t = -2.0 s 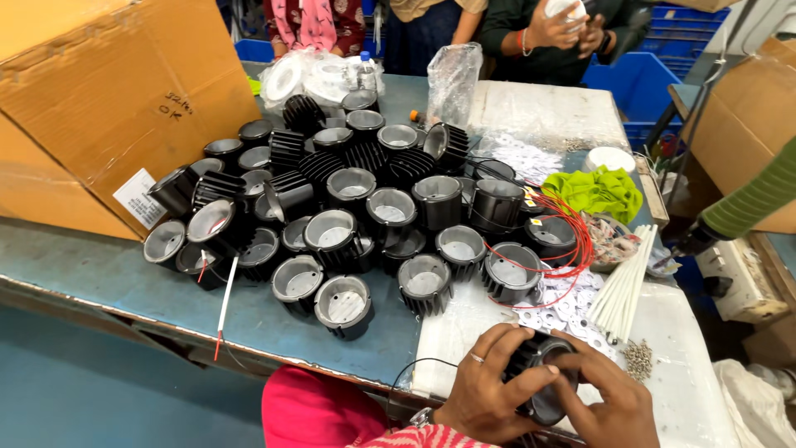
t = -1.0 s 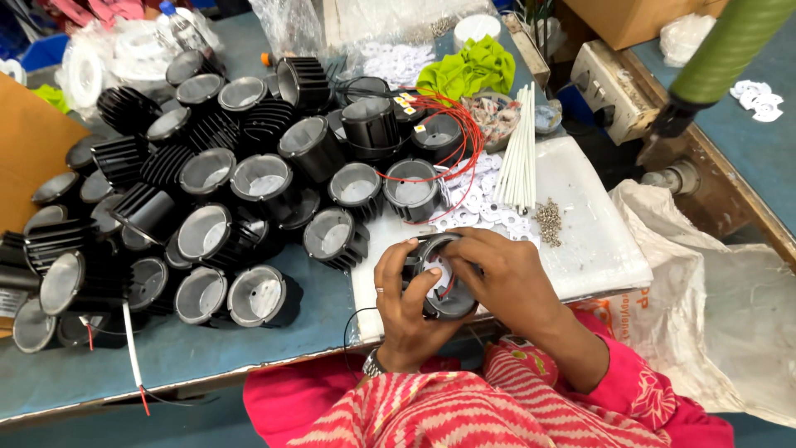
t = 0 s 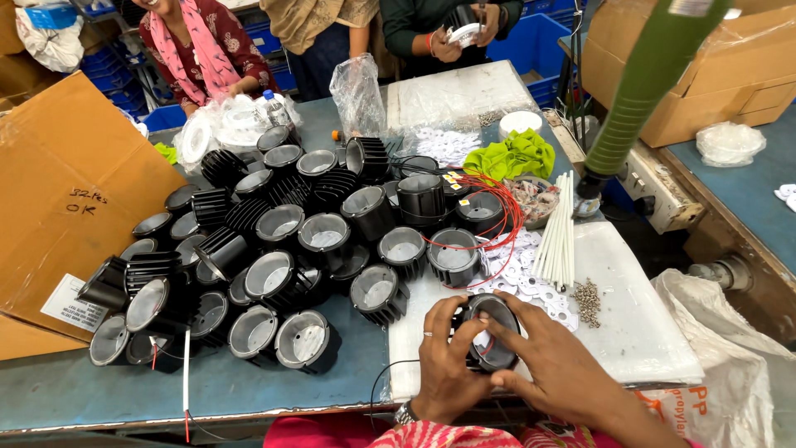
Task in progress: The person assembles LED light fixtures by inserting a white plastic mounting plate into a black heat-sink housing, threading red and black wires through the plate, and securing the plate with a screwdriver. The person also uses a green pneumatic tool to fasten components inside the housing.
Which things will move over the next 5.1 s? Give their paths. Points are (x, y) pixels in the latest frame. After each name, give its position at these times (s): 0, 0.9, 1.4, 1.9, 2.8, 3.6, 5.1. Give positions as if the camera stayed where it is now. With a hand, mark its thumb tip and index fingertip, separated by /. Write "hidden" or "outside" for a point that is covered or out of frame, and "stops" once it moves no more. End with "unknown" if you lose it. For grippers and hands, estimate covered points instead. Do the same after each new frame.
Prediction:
black finned heat-sink housing: (486, 333) (481, 379) (477, 341) (474, 273) (488, 292) (486, 300) (476, 288)
red and black wire pair: (383, 370) hidden hidden (491, 363) (453, 378) (497, 376) (526, 329)
white mounting plate with LED: (481, 339) (472, 392) (472, 342) (466, 273) (474, 285) (473, 291) hidden
left hand: (514, 361)/(481, 318) (478, 433)/(482, 378) (478, 383)/(485, 350) (489, 316)/(488, 275) (492, 321)/(495, 285) (495, 337)/(490, 298) (481, 328)/(472, 289)
right hand: (492, 378)/(487, 319) (487, 419)/(489, 373) (519, 354)/(510, 329) (521, 313)/(501, 304) (509, 301)/(495, 275) (515, 320)/(506, 313) (541, 334)/(534, 340)

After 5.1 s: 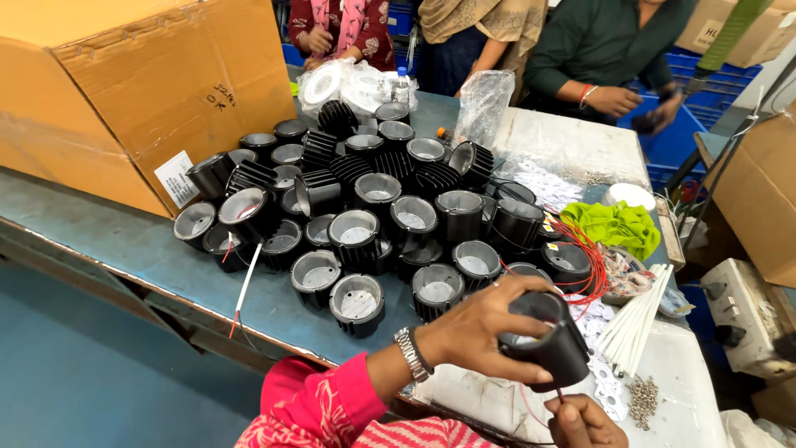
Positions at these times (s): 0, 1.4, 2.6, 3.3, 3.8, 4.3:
black finned heat-sink housing: (545, 340) (510, 400) stops
red and black wire pair: (560, 398) (523, 350) (529, 319) (531, 324) (532, 312) (557, 308)
left hand: (534, 378)/(540, 339) (524, 340)/(529, 333) (544, 279)/(557, 283) (554, 290)/(561, 287) (545, 277)/(554, 280) (569, 299)/(574, 303)
right hand: (565, 409)/(553, 410) (536, 374)/(506, 386) (519, 375)/(500, 382) (516, 377)/(498, 384) (519, 373)/(503, 383) (585, 286)/(570, 278)

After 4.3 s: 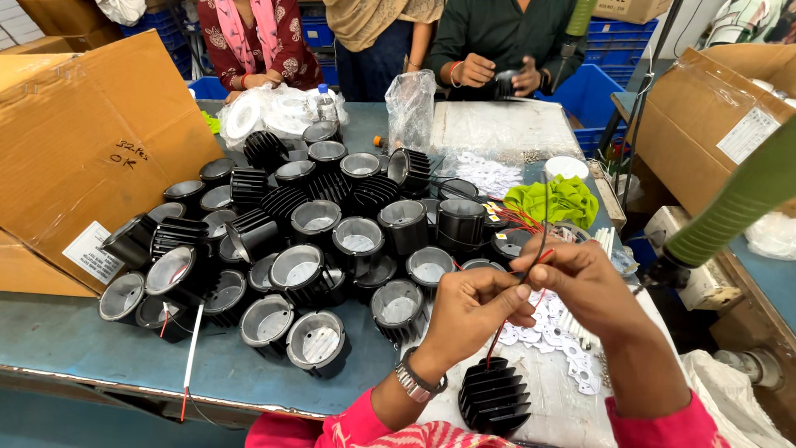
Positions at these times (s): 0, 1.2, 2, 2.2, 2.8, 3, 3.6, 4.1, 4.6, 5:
red and black wire pair: (512, 302) (505, 283) (488, 302) (491, 305) (500, 305) (514, 314) (553, 369) (553, 380) (550, 369) (572, 360)
thin white sleeve tube: hidden hidden hidden (596, 295) (598, 308) (699, 318) (734, 311) (724, 321) (714, 317) (689, 336)
left hand: (521, 292)/(527, 295) (502, 283)/(504, 282) (482, 312)/(483, 311) (487, 313)/(488, 313) (494, 312)/(495, 314) (506, 322)/(506, 324) (533, 373)/(526, 379) (531, 382)/(524, 387) (530, 372)/(522, 377) (562, 365)/(556, 366)
right hand: (534, 274)/(519, 268) (597, 241)/(593, 242) (589, 287)/(605, 314) (592, 288)/(600, 304) (576, 353)/(575, 327) (660, 331)/(662, 314) (671, 327)/(674, 308) (669, 342)/(665, 316) (655, 346)/(645, 317) (623, 360)/(617, 340)

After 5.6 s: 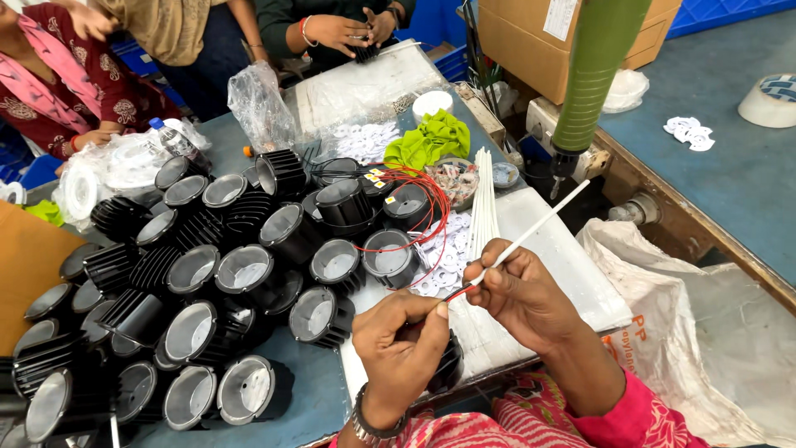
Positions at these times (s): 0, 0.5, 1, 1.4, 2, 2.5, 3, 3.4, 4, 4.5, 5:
black finned heat-sink housing: (444, 362) (444, 362) (444, 362) (444, 362) (444, 362) (444, 362) (444, 362) (444, 362) (423, 350) (426, 355) (428, 357)
red and black wire pair: (455, 294) (456, 292) (460, 290) (471, 299) (449, 309) (414, 312) hidden hidden hidden (374, 205) (384, 218)
thin white sleeve tube: (530, 233) (532, 229) (591, 230) (606, 214) (597, 214) (548, 207) (433, 227) (428, 255) (424, 259) (403, 284) (403, 278)
left hand: (440, 305)/(437, 307) (448, 304)/(440, 305) (464, 300)/(438, 260) (483, 312)/(466, 264) (439, 328)/(449, 313) (427, 317)/(434, 293) (419, 316)/(427, 314) (413, 324)/(416, 312) (451, 383)/(393, 311) (381, 268)/(375, 233) (396, 262)/(392, 263)
right hand: (495, 271)/(487, 262) (499, 267)/(492, 257) (489, 285)/(494, 272) (486, 294)/(493, 281) (474, 290)/(481, 274) (434, 298)/(433, 291) (418, 312)/(412, 302) (407, 297)/(399, 283) (416, 318)/(407, 304) (417, 326)/(412, 314) (423, 321)/(420, 310)

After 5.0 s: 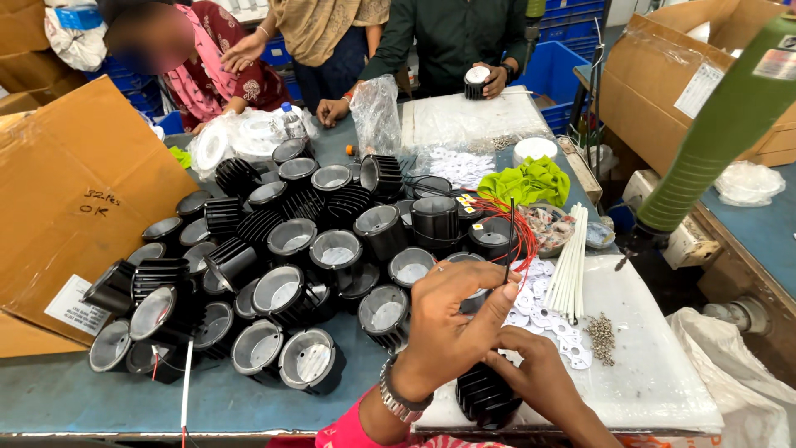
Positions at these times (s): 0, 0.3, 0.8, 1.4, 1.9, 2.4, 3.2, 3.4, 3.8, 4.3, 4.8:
black finned heat-sink housing: (489, 393) (489, 395) (487, 394) (490, 389) (481, 379) (488, 389) (489, 391) (489, 388) (493, 386) (495, 381) (492, 378)
red and black wire pair: (511, 243) (502, 241) (490, 248) (487, 250) hidden hidden hidden hidden hidden hidden hidden
thin white sleeve tube: (489, 306) (490, 302) (492, 295) (481, 342) (493, 371) (514, 400) (514, 398) (512, 399) (512, 398) (507, 391) (505, 391)
left hand: (512, 287)/(506, 287) (508, 284)/(501, 284) (499, 285)/(494, 286) (497, 290)/(490, 291) outside outside (498, 428)/(489, 351) (497, 424)/(488, 355) (506, 418)/(490, 361) (507, 407)/(495, 364) (511, 405)/(493, 360)
right hand: (486, 356)/(485, 344) (487, 355)/(486, 344) (481, 354)/(487, 345) (491, 405)/(482, 331) (523, 381)/(486, 358) (491, 424)/(474, 352) (492, 419)/(479, 356) stops

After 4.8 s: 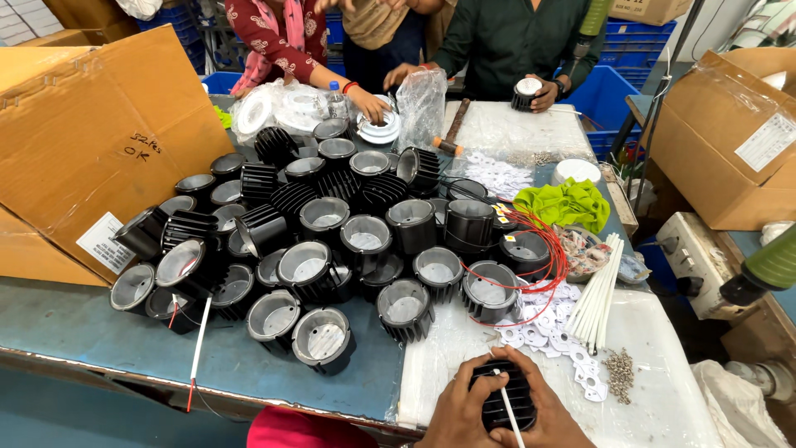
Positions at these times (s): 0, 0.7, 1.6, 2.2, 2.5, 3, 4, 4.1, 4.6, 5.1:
black finned heat-sink housing: (504, 396) (494, 310) (499, 315) (504, 324) (500, 328) (486, 320) (506, 262) (512, 259) (511, 266) (503, 321)
red and black wire pair: hidden (296, 325) (330, 315) (326, 320) (325, 336) (319, 356) outside outside outside outside
thin white sleeve tube: (510, 411) (382, 307) (396, 310) (396, 317) (394, 326) (384, 335) (502, 327) (511, 325) (520, 335) (524, 400)
white mounting plate with LED: hidden (486, 305) (494, 317) (498, 322) (496, 325) (482, 318) hidden hidden hidden hidden
left hand: (514, 426)/(503, 377) (445, 290)/(489, 282) (456, 293)/(493, 291) (461, 302)/(499, 296) (457, 303)/(501, 301) (437, 301)/(487, 298) (531, 291)/(495, 237) (536, 292)/(504, 235) (533, 300)/(506, 246) (506, 363)/(517, 311)
right hand: (497, 433)/(505, 348) (569, 362)/(571, 344) (495, 354)/(498, 302) (506, 367)/(517, 311) (489, 371)/(516, 324) (472, 367)/(500, 317) (567, 404)/(531, 412) (558, 410)/(525, 420) (535, 438)/outside outside

